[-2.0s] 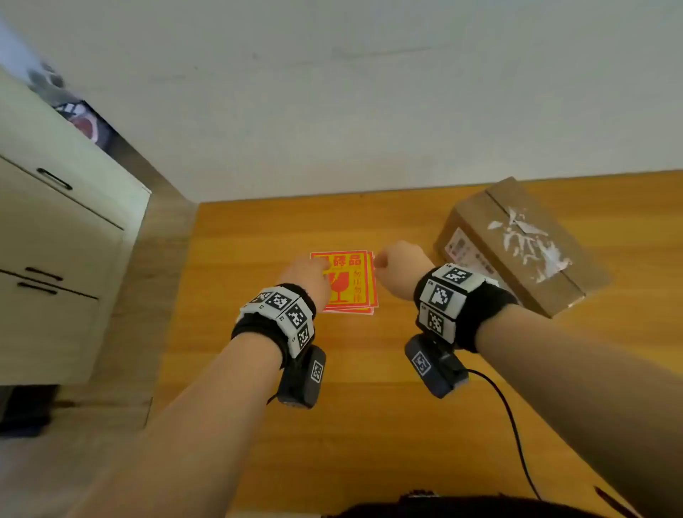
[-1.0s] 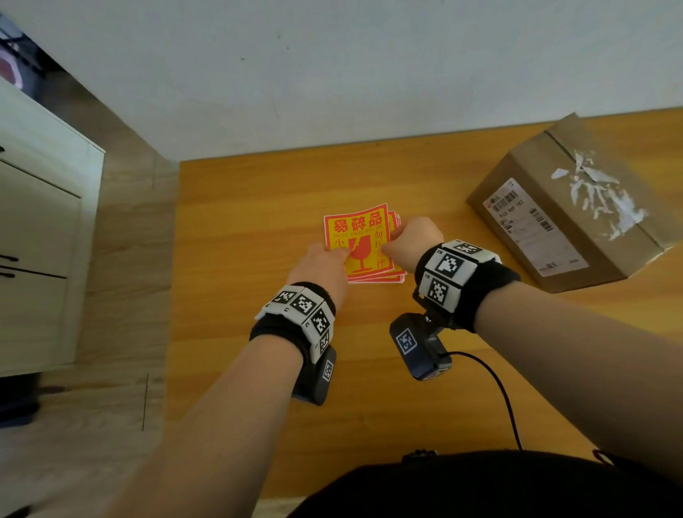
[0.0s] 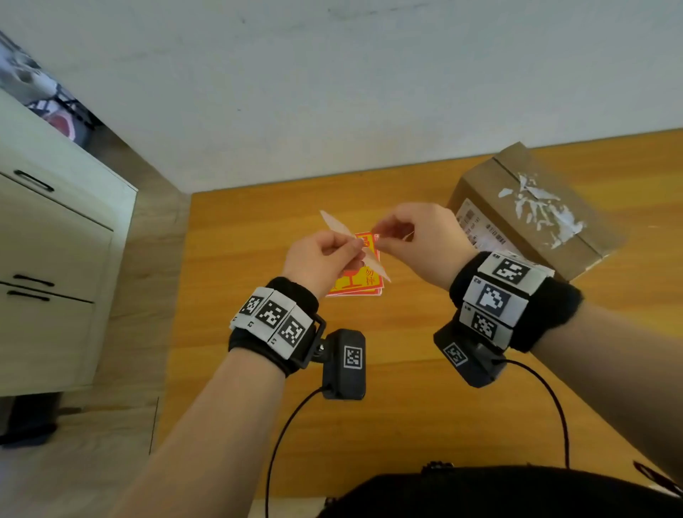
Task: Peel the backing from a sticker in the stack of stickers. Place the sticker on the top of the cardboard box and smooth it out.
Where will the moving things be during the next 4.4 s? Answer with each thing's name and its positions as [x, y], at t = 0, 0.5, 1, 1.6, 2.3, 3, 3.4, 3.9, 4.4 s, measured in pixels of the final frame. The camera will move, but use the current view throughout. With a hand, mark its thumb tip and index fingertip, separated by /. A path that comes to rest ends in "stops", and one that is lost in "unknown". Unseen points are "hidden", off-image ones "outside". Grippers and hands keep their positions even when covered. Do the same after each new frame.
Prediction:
red and yellow fragile sticker: [355, 246] [390, 248] [398, 254] [406, 267] [398, 225] [397, 208] [390, 201] [379, 198] [430, 156]
white sticker backing paper: hidden hidden hidden hidden [369, 238] [328, 259] [321, 284] [354, 297] [354, 297]
left hand: [359, 239]/[362, 247] [392, 229]/[400, 229] [400, 233]/[405, 231] [411, 230]/[414, 235] [340, 250]/[344, 257] [293, 279]/[289, 280] [305, 293]/[308, 292] [345, 233]/[345, 240] [405, 186]/[404, 192]
right hand: [375, 235]/[373, 230] [405, 225]/[393, 222] [412, 231]/[402, 226] [421, 225]/[409, 230] [437, 206]/[422, 212] [452, 193]/[441, 196] [442, 198]/[428, 200] [418, 207]/[408, 204] [444, 216]/[437, 204]

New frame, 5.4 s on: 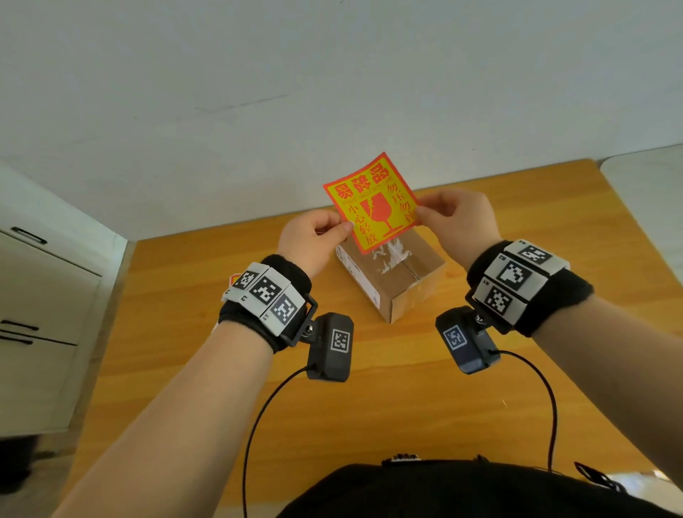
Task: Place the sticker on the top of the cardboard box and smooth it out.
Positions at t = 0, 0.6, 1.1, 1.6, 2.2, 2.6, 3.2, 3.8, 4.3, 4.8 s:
red and yellow fragile sticker: [372, 203] [369, 222] [354, 226] [363, 232] [363, 240] stops
left hand: [350, 221]/[353, 226] [351, 240]/[343, 240] [332, 246]/[326, 242] [340, 263]/[336, 249] [341, 262]/[328, 238] [343, 262]/[328, 239] [342, 262]/[331, 240] stops
right hand: [417, 205]/[413, 203] [402, 235]/[402, 244] [391, 235]/[391, 241] [400, 239]/[402, 237] [399, 245]/[400, 241] stops

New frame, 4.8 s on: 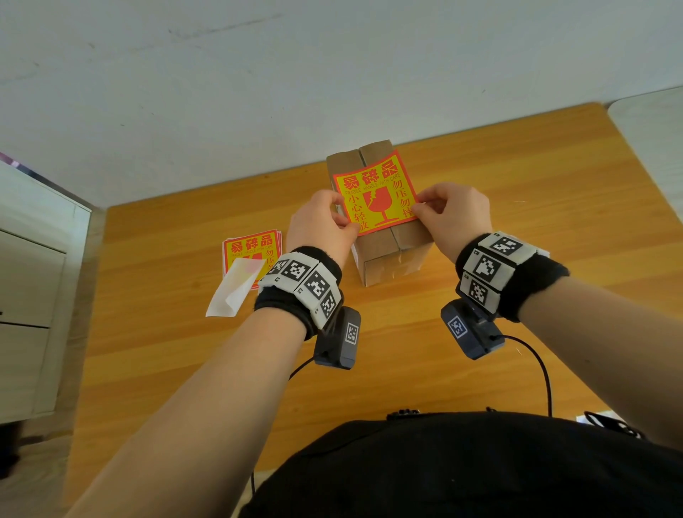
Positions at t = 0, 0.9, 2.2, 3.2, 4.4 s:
left hand: [358, 218]/[344, 196] [369, 207]/[360, 173] [365, 218]/[349, 180] stops
right hand: [415, 199]/[416, 195] [419, 199]/[419, 194] [372, 202]/[369, 167] [377, 204]/[383, 164] [374, 205]/[378, 165]

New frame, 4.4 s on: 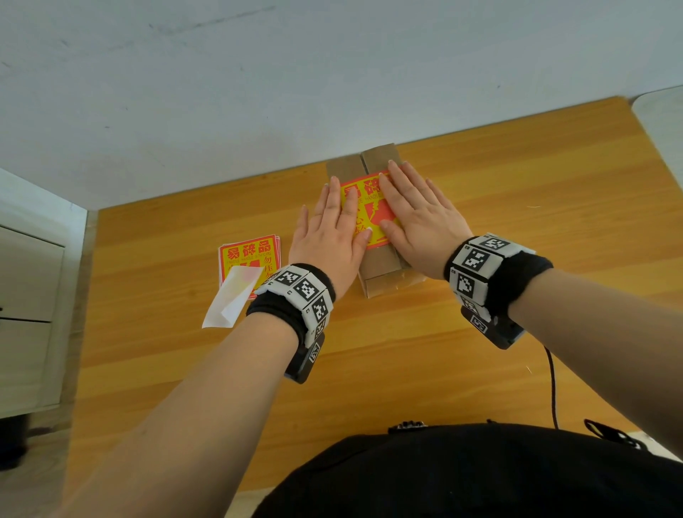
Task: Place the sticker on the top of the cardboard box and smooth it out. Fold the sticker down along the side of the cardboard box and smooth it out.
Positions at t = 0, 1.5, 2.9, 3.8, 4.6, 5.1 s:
red and yellow fragile sticker: [370, 209] [378, 214] [390, 215] [401, 204] [383, 176] [381, 178]
brown cardboard box: [377, 222] [380, 226] [360, 191] [363, 179] [352, 143] [350, 144]
left hand: [367, 226]/[350, 185] [365, 231]/[355, 221] [357, 213]/[322, 157] [372, 201]/[348, 146] [358, 174]/[341, 119] [356, 177]/[339, 122]
right hand: [378, 217]/[382, 172] [395, 218]/[403, 202] [403, 207]/[418, 169] [399, 191]/[418, 139] [413, 150]/[399, 117] [411, 150]/[396, 121]

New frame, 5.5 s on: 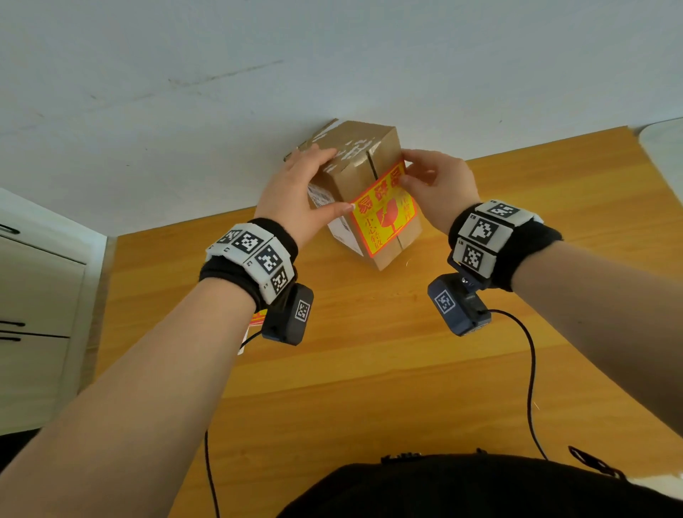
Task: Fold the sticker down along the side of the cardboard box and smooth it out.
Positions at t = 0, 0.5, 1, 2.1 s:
red and yellow fragile sticker: [383, 209] [370, 212] [380, 207] [381, 219]
left hand: [352, 204]/[332, 149] [324, 201]/[313, 153] [348, 203]/[323, 149] [359, 216]/[347, 160]
right hand: [403, 174]/[398, 149] [408, 185]/[391, 165] [393, 185]/[391, 152] [393, 186]/[399, 167]

